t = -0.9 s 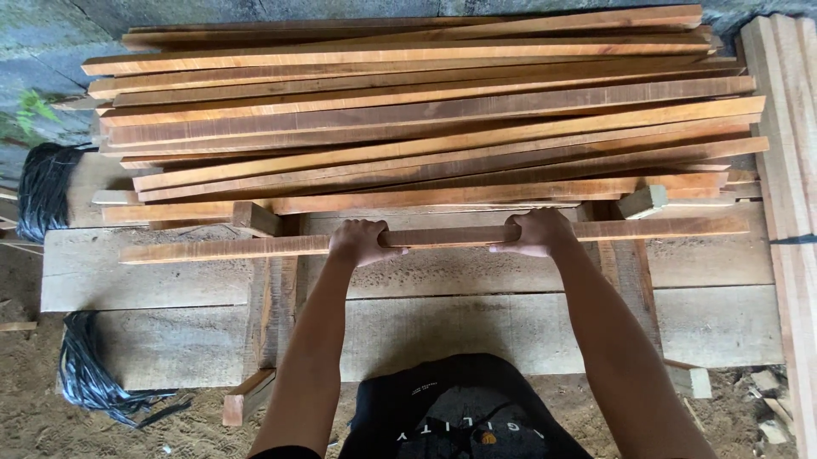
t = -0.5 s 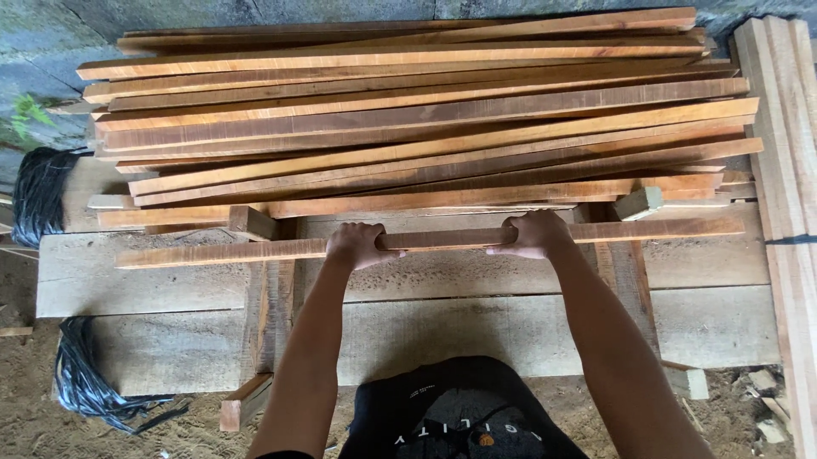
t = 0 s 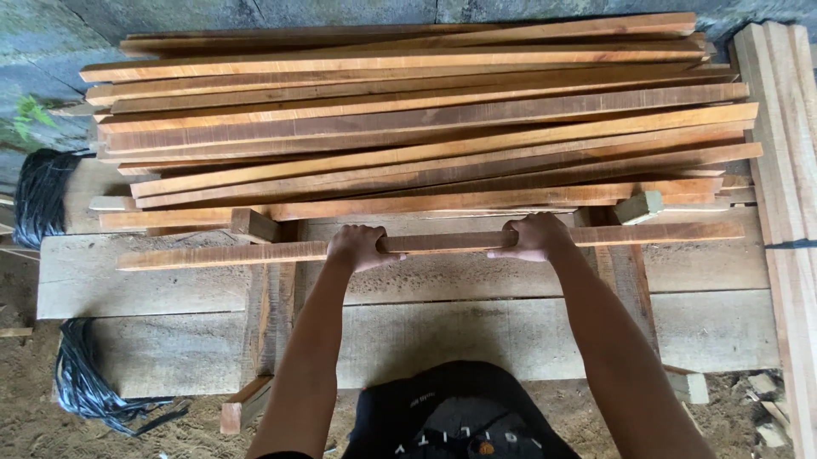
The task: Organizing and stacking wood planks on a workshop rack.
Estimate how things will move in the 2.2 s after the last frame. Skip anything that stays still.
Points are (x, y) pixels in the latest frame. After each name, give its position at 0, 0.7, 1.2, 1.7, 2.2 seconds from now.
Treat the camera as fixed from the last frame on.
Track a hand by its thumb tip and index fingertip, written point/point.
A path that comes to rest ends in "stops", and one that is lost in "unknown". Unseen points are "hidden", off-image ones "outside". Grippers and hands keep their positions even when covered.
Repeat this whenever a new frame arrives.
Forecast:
left hand: (399, 259)/(379, 246) (342, 251)/(331, 235) (338, 253)/(326, 236) (356, 254)/(340, 236) (365, 245)/(349, 238)
right hand: (496, 256)/(508, 238) (526, 247)/(528, 223) (518, 246)/(529, 224) (495, 250)/(511, 234) (492, 247)/(511, 233)

